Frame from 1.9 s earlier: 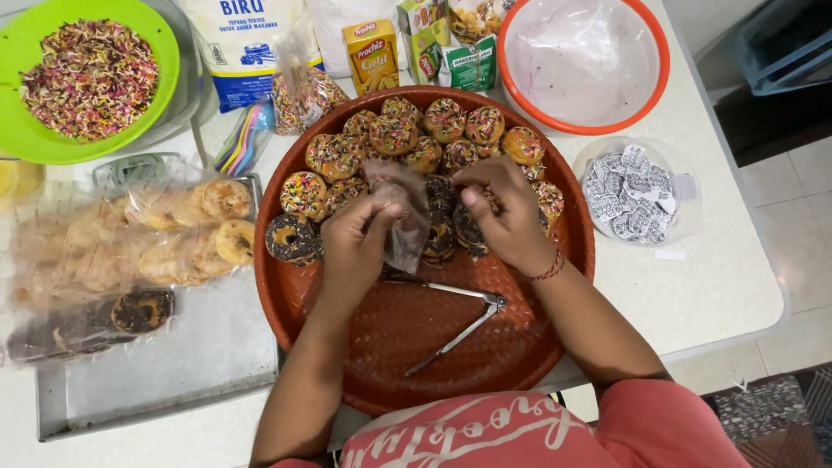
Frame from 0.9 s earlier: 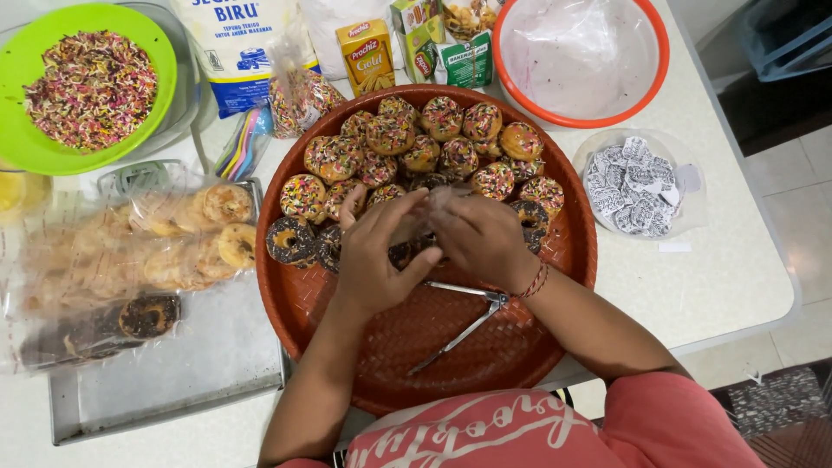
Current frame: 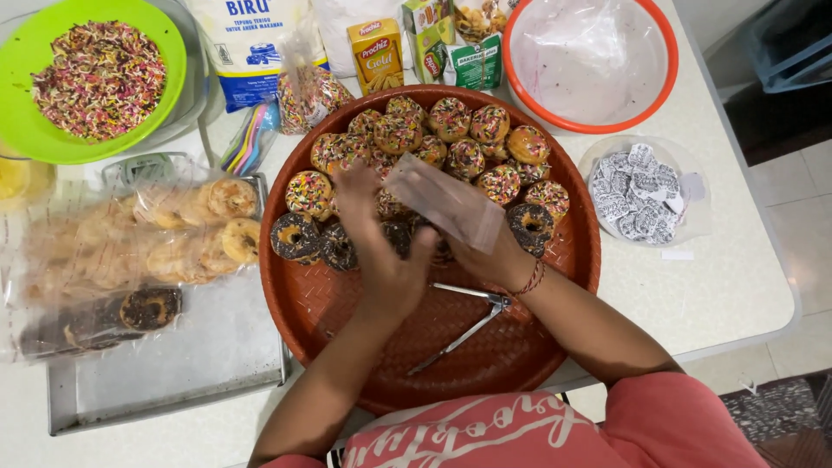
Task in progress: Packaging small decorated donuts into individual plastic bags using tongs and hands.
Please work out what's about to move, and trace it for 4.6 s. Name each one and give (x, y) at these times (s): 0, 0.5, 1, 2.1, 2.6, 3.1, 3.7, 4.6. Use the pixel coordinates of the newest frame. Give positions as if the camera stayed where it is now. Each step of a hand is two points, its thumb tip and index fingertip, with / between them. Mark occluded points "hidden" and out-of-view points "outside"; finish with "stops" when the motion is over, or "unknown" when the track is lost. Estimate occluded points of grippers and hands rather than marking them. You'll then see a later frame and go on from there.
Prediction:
metal tongs: (471, 317) (471, 317) (455, 317) (598, 251) (510, 224) (438, 200) stops
small clear plastic bag: (445, 202) (394, 222) (306, 206) (305, 211) (308, 205) (306, 195) (318, 197) (333, 194)
chocolate-topped mini donut: (529, 225) (529, 225) (529, 225) (529, 225) (435, 210) (373, 190) (368, 194) (367, 194)
left hand: (428, 237)/(366, 172) (356, 188)/(353, 177) (265, 192)/(270, 179) (261, 195)/(268, 185) (261, 193)/(274, 180) (250, 198)/(261, 184) (263, 197)/(258, 179) (302, 198)/(275, 157)
right hand: (419, 214)/(402, 166) (401, 269)/(383, 226) (468, 357)/(446, 287) (613, 281)/(619, 239) (538, 254)/(542, 197) (464, 222)/(465, 183) (458, 225)/(458, 186) (458, 229)/(457, 189)

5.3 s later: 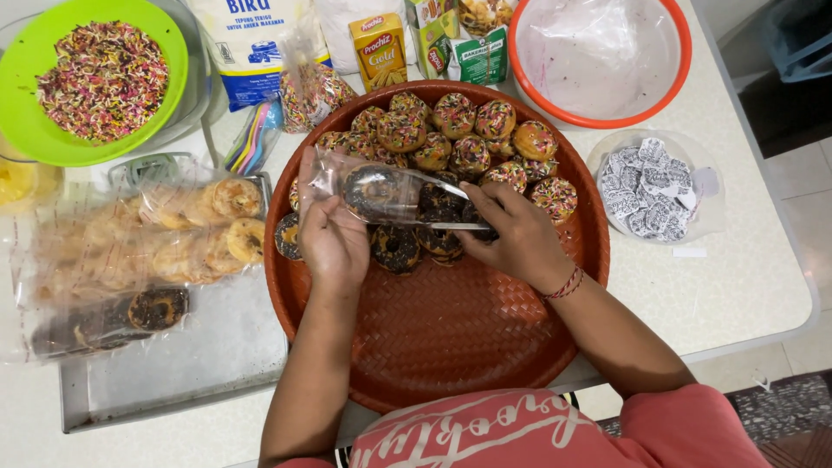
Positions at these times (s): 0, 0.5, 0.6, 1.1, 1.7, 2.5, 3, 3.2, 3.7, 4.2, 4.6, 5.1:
small clear plastic bag: (364, 190) (368, 187) (368, 184) (368, 182) (350, 182) (365, 182) (374, 184) (375, 184) (335, 185) (138, 318) (156, 319) (154, 306)
chocolate-topped mini donut: (374, 191) (373, 188) (372, 186) (370, 183) (351, 181) (350, 181) (351, 179) (352, 179) (313, 178) (165, 317) (173, 321) (174, 302)
left hand: (337, 198)/(308, 155) (350, 196)/(335, 163) (358, 194)/(341, 162) (357, 187)/(333, 158) (339, 179)/(331, 166) (355, 185)/(332, 169) (364, 184)/(361, 173) (369, 186)/(357, 171) (330, 188)/(308, 165) (160, 341)/(128, 307) (172, 321)/(156, 311) (160, 294)/(113, 287)

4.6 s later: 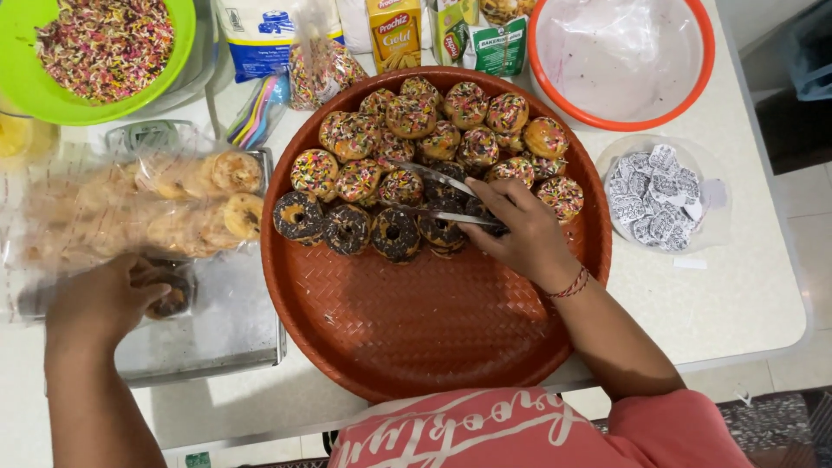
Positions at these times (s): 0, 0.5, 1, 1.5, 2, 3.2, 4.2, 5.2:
metal tongs: (452, 200) (453, 198) (450, 288) (462, 300) (481, 310) stops
small clear plastic bag: hidden hidden hidden hidden hidden (664, 17) (436, 195) (451, 200)
chocolate-topped mini donut: (166, 292) (169, 274) stops
left hand: (165, 292)/(149, 281) (154, 264)/(107, 253) (164, 253)/(96, 224) (282, 215)/(276, 214) (374, 177)/(376, 179) (406, 187)/(406, 181) (420, 192)/(419, 180) (447, 215)/(457, 190)
right hand: (463, 224)/(470, 181) (462, 225)/(468, 180) (467, 311)/(449, 265) (471, 327)/(460, 275) (587, 83)/(591, 63) (681, 18)/(665, 24) (442, 195)/(437, 190) (420, 243)/(431, 231)

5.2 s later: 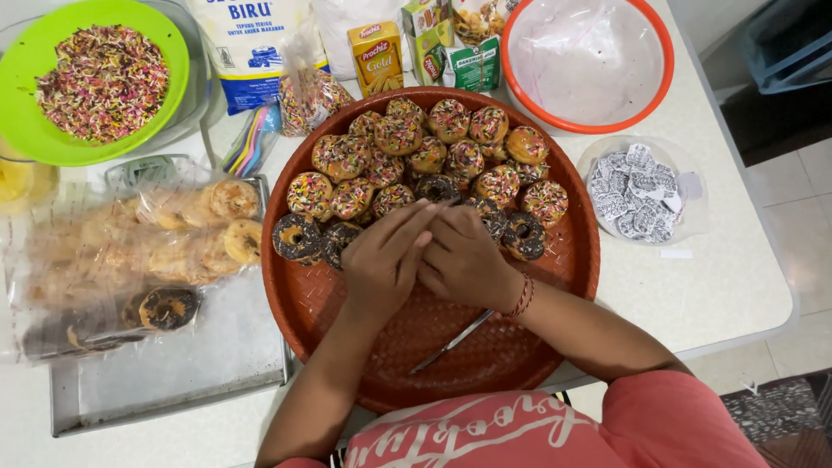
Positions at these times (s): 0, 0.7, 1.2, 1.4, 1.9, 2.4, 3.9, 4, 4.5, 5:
metal tongs: (468, 325) (468, 325) (468, 325) (468, 325) (455, 313) (560, 242) (444, 222) (445, 221) (443, 218) (448, 212)
small clear plastic bag: (432, 214) (435, 215) (360, 213) (327, 200) (314, 201) (310, 207) (323, 206) (323, 204) (340, 201) (358, 191)
chocolate-topped mini donut: (486, 216) (486, 216) (486, 216) (486, 216) (486, 216) (486, 216) (372, 207) (371, 205) (369, 201) (377, 191)
left hand: (428, 229)/(436, 204) (384, 208)/(338, 164) (316, 183)/(319, 175) (285, 179)/(293, 171) (269, 184)/(283, 171) (260, 192)/(272, 181) (278, 194)/(293, 172) (278, 195)/(292, 172) (291, 196)/(300, 172) (334, 186)/(315, 164)
right hand: (407, 257)/(416, 245) (410, 242)/(384, 202) (411, 257)/(422, 256) (461, 290)/(440, 255) (469, 340)/(457, 293) (581, 275)/(587, 231) (465, 252)/(461, 205) (463, 252)/(460, 205) (460, 248)/(459, 202) (463, 242)/(468, 199)

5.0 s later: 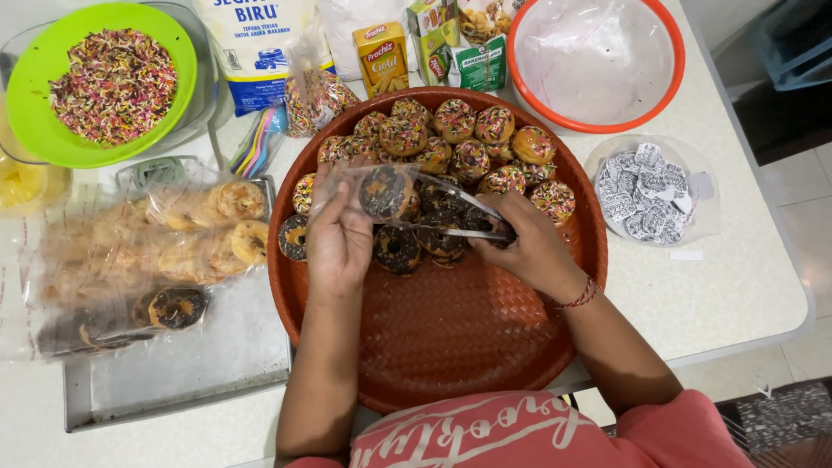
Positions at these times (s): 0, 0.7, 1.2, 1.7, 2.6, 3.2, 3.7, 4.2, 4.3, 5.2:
metal tongs: (458, 213) (463, 215) (465, 217) (463, 210) (466, 243) (471, 291) (490, 299) stops
small clear plastic bag: (367, 192) (364, 191) (386, 196) (354, 202) (186, 296) (192, 302) stops
small clear plastic bag: hidden hidden hidden hidden hidden hidden hidden (588, 70) (598, 60) (422, 219)
chocolate-topped mini donut: (386, 192) (370, 191) (366, 192) (323, 200) (200, 296) (209, 301) stops
left hand: (343, 188)/(325, 165) (352, 183)/(332, 158) (375, 190)/(357, 169) (350, 199)/(308, 171) (187, 291)/(147, 280) (199, 293)/(157, 252) (319, 211)/(316, 212) (367, 213)/(365, 249) (365, 211)/(370, 238) (429, 228)/(412, 234)
right hand: (472, 243)/(477, 200) (475, 240)/(475, 203) (472, 241)/(469, 208) (473, 239)/(476, 203) (489, 275)/(479, 234) (485, 318)/(471, 271) (519, 246)/(516, 237) (610, 72)/(610, 93) (625, 60)/(609, 78) (439, 246)/(432, 217)

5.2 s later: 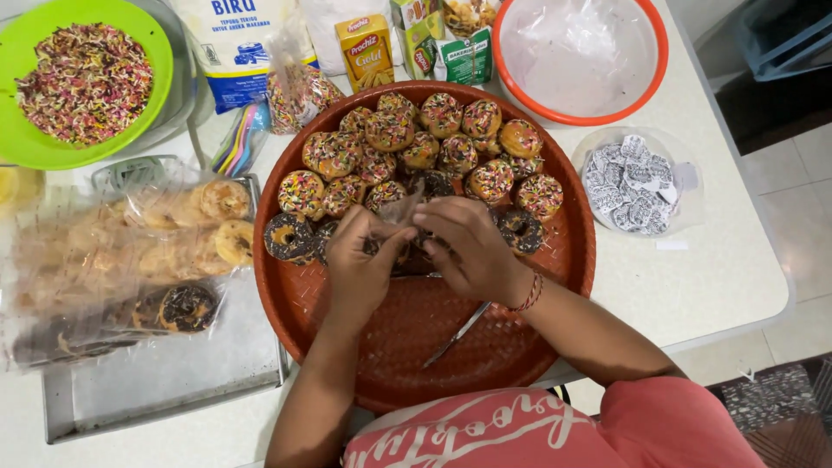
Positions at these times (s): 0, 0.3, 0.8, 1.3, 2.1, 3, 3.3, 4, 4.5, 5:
metal tongs: (468, 321) (468, 321) (468, 321) (468, 321) (455, 311) (490, 235) (455, 208) (425, 186) (428, 196) (431, 190)
small clear plastic bag: (406, 218) (410, 225) (404, 207) (446, 230) (322, 200) (307, 203) (284, 163) (346, 174) (354, 168) (349, 164)
chocolate-topped mini donut: (429, 232) (429, 232) (429, 232) (429, 232) (429, 232) (429, 232) (386, 193) (367, 172) (370, 174) (357, 164)
left hand: (413, 227)/(396, 234) (429, 238)/(399, 240) (426, 229)/(431, 210) (421, 249)/(346, 192) (276, 189)/(290, 189) (262, 194)/(282, 190) (226, 172)/(241, 158) (298, 161)/(293, 147) (322, 163)/(291, 120) (345, 162)/(293, 131)
right hand: (423, 246)/(415, 216) (426, 238)/(423, 226) (411, 252)/(423, 243) (424, 250)/(403, 218) (479, 342)/(447, 278) (508, 263)/(502, 219) (477, 237)/(475, 183) (449, 213)/(451, 171) stops

